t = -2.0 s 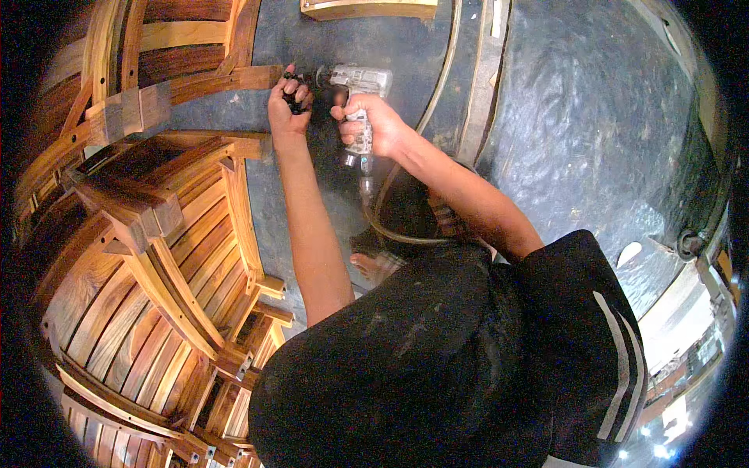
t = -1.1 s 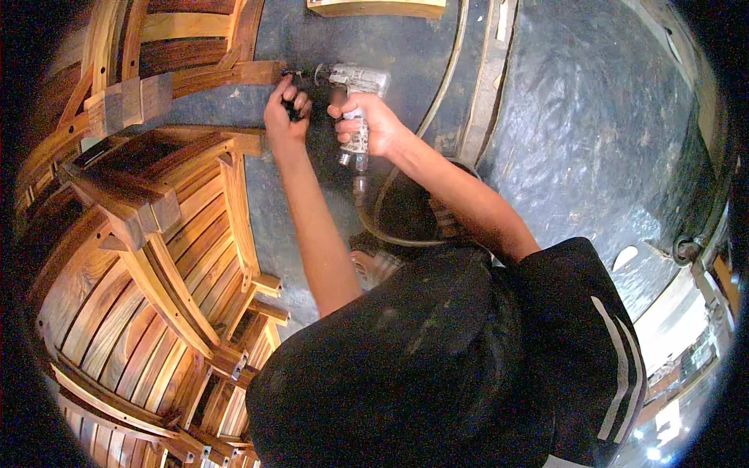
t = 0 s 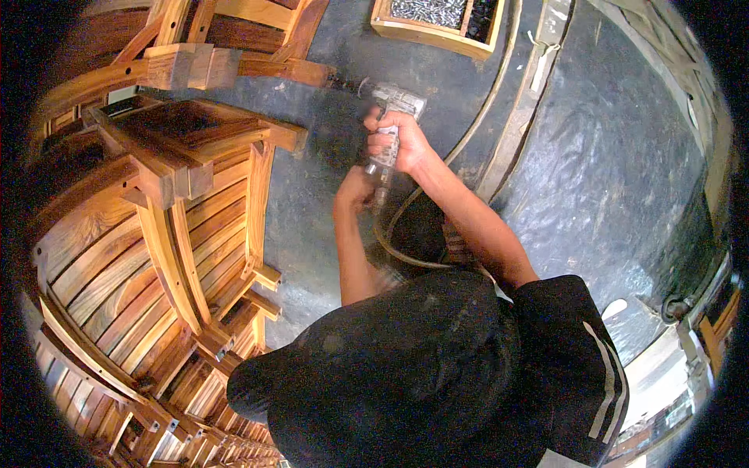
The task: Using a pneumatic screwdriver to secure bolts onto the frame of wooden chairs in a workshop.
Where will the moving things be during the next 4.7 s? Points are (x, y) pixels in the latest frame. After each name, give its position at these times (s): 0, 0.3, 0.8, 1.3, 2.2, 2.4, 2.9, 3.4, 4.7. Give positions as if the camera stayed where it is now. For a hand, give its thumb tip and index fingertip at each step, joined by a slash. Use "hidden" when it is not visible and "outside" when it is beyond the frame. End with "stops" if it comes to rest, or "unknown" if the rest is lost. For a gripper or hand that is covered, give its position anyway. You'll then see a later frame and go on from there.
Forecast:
silver pneumatic screwdriver with air hose: (396, 99) (397, 100) (391, 99) (396, 98) (395, 100) (416, 99) (437, 93) (372, 166) (398, 142)
handful of black plastic foot caps: hidden hidden hidden hidden hidden hidden (376, 188) hidden (340, 162)
left hand: (382, 177)/(380, 180) (392, 161)/(392, 166) (396, 162)/(393, 165) (391, 170)/(389, 177) (402, 181)/(389, 182) (412, 179)/(393, 184) (377, 163)/(375, 184) (326, 148)/(338, 154) (322, 141)/(334, 127)
right hand: (382, 122)/(380, 113) (386, 122)/(381, 113) (386, 118)/(380, 109) (390, 117)/(384, 108) (393, 118)/(386, 109) (416, 121)/(407, 110) (431, 124)/(426, 123) (388, 189)/(386, 156) (407, 187)/(398, 165)

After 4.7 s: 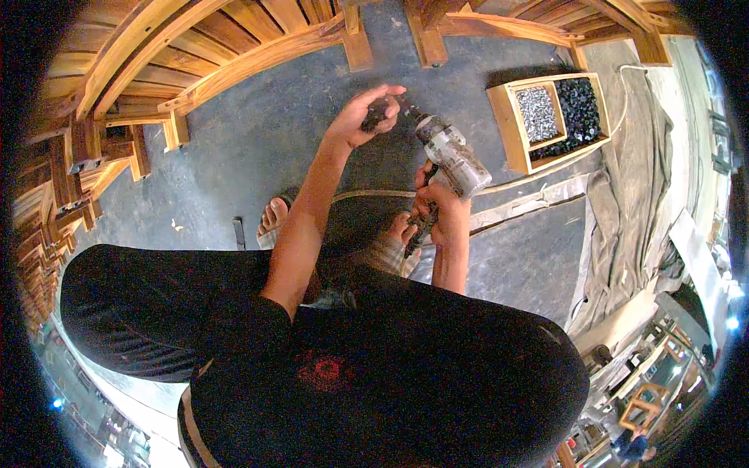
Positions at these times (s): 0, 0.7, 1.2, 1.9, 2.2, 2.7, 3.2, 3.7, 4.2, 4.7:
silver pneumatic screwdriver with air hose: (453, 158) (451, 133) (420, 135) (407, 136) (406, 136) stops
handful of black plastic foot caps: (374, 115) (365, 98) (347, 95) (326, 100) (326, 99) (327, 91) (324, 88) (330, 86) stops
left hand: (385, 88)/(405, 92) (370, 71)/(379, 74) (369, 67)/(373, 79) (333, 80)/(349, 76) (335, 77)/(346, 78) (335, 68)/(347, 70) (334, 68)/(347, 67) (337, 66)/(350, 69) (341, 66)/(351, 68) (346, 68)/(353, 72)
right hand: (424, 188)/(430, 168) (421, 164)/(423, 142) (394, 163)/(393, 146) (389, 162)/(390, 146) (387, 163)/(386, 145) (380, 163)/(379, 145) stops

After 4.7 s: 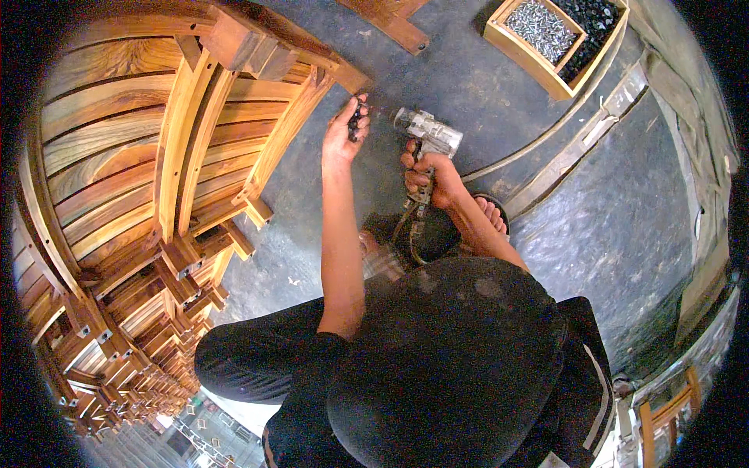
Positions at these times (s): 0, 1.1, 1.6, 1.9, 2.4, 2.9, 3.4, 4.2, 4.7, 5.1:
silver pneumatic screwdriver with air hose: (429, 131) (427, 129) (421, 129) (422, 130) (419, 129) (418, 131) (414, 128) (414, 127) (415, 127) (423, 125)
handful of black plastic foot caps: (355, 119) (362, 119) (359, 116) (360, 116) (358, 117) (334, 165) (330, 174) (325, 171) (329, 168) (332, 163)
left hand: (353, 99)/(363, 97) (363, 97)/(371, 95) (361, 94)/(369, 90) (363, 94)/(371, 90) (362, 93)/(369, 91) (327, 151)/(336, 142) (320, 155)/(331, 144) (317, 152)/(330, 137) (322, 147)/(327, 143) (325, 142)/(331, 136)
right hand: (419, 165)/(414, 150) (414, 159)/(411, 145) (405, 155)/(404, 141) (407, 157)/(405, 143) (406, 156)/(404, 141) (401, 154)/(399, 141) (398, 153)/(398, 138) (397, 152)/(397, 137) (398, 152)/(397, 138) (406, 151)/(406, 136)

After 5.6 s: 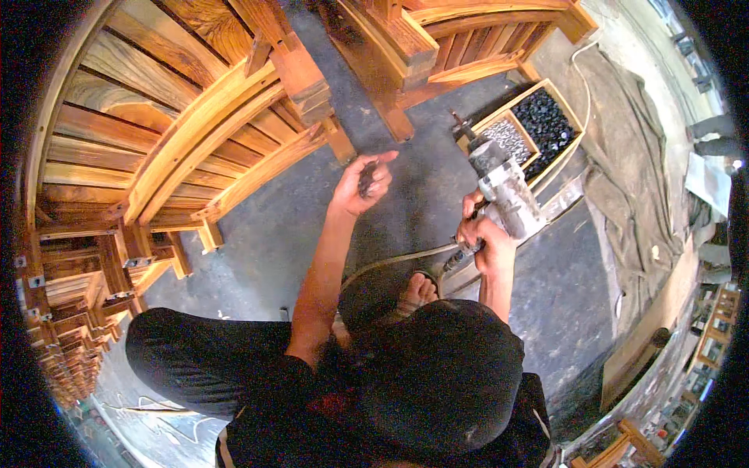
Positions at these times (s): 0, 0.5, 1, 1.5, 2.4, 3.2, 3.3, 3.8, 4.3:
silver pneumatic screwdriver with air hose: (506, 187) (481, 201) (474, 206) (475, 211) (472, 210) (461, 216) (459, 215) (462, 209) (459, 186)
handful of black plastic foot caps: (366, 179) (405, 154) (402, 160) (399, 162) (406, 153) (383, 155) (382, 156) (387, 150) (399, 131)
left hand: (373, 157)/(392, 156) (415, 131)/(430, 136) (415, 135)/(429, 143) (418, 129)/(430, 146) (413, 115)/(432, 119) (399, 114)/(411, 125) (401, 115)/(413, 125) (402, 110)/(416, 112) (412, 89)/(428, 95)
right hand: (470, 226)/(473, 202) (465, 236)/(462, 217) (463, 235)/(461, 219) (461, 241)/(459, 226) (446, 227)/(445, 214) (441, 244)/(437, 230) (440, 244)/(436, 229) (441, 237)/(439, 220) (436, 209)/(439, 190)

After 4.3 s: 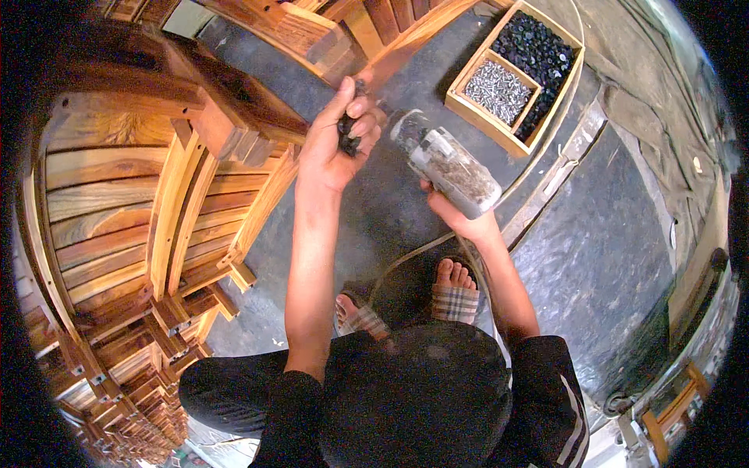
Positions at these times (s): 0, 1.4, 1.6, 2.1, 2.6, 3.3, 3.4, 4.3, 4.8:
silver pneumatic screwdriver with air hose: (447, 164) (430, 148) (426, 150) (424, 150) (425, 147) (421, 142) (420, 142) (479, 203) (488, 206)
handful of black plastic foot caps: (349, 133) (348, 174) (345, 191) (358, 197) (362, 202) (351, 201) (350, 200) (366, 177) (384, 174)
left hand: (341, 82)/(367, 78) (340, 145)/(361, 134) (334, 166)/(356, 157) (355, 178)/(368, 173) (349, 180)/(373, 175) (347, 179)/(362, 164) (347, 179)/(361, 161) (359, 144)/(373, 147) (377, 140)/(398, 140)
right hand: (429, 198)/(425, 176) (419, 181)/(415, 162) (415, 181)/(413, 163) (408, 186)/(409, 166) (408, 179)/(407, 162) (408, 177)/(407, 152) (407, 177)/(406, 155) (463, 234)/(454, 217) (470, 242)/(464, 226)

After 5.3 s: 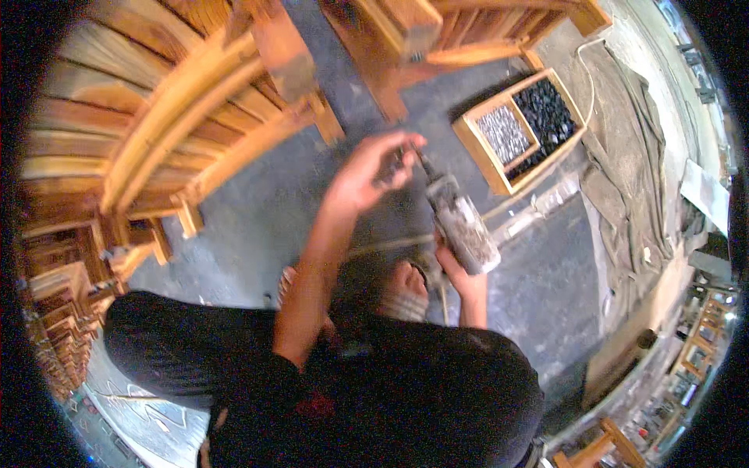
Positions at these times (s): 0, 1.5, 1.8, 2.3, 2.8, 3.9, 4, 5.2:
silver pneumatic screwdriver with air hose: (461, 222) (462, 217) (458, 215) (459, 215) (452, 217) (442, 217) (442, 218) (458, 164)
handful of black plastic foot caps: (390, 167) (369, 151) (371, 141) (372, 131) (379, 136) (381, 144) (380, 144) (404, 103)
left hand: (400, 139)/(415, 147) (377, 115)/(391, 114) (378, 106)/(389, 111) (376, 87)/(398, 97) (382, 82)/(399, 109) (382, 89)/(403, 105) (380, 90)/(402, 105) (414, 49)/(432, 60)
right hand: (434, 255)/(440, 234) (429, 231)/(435, 216) (431, 240)/(437, 219) (435, 234)/(439, 220) (429, 239)/(434, 213) (424, 238)/(430, 219) (423, 238)/(430, 219) (436, 190)/(449, 157)

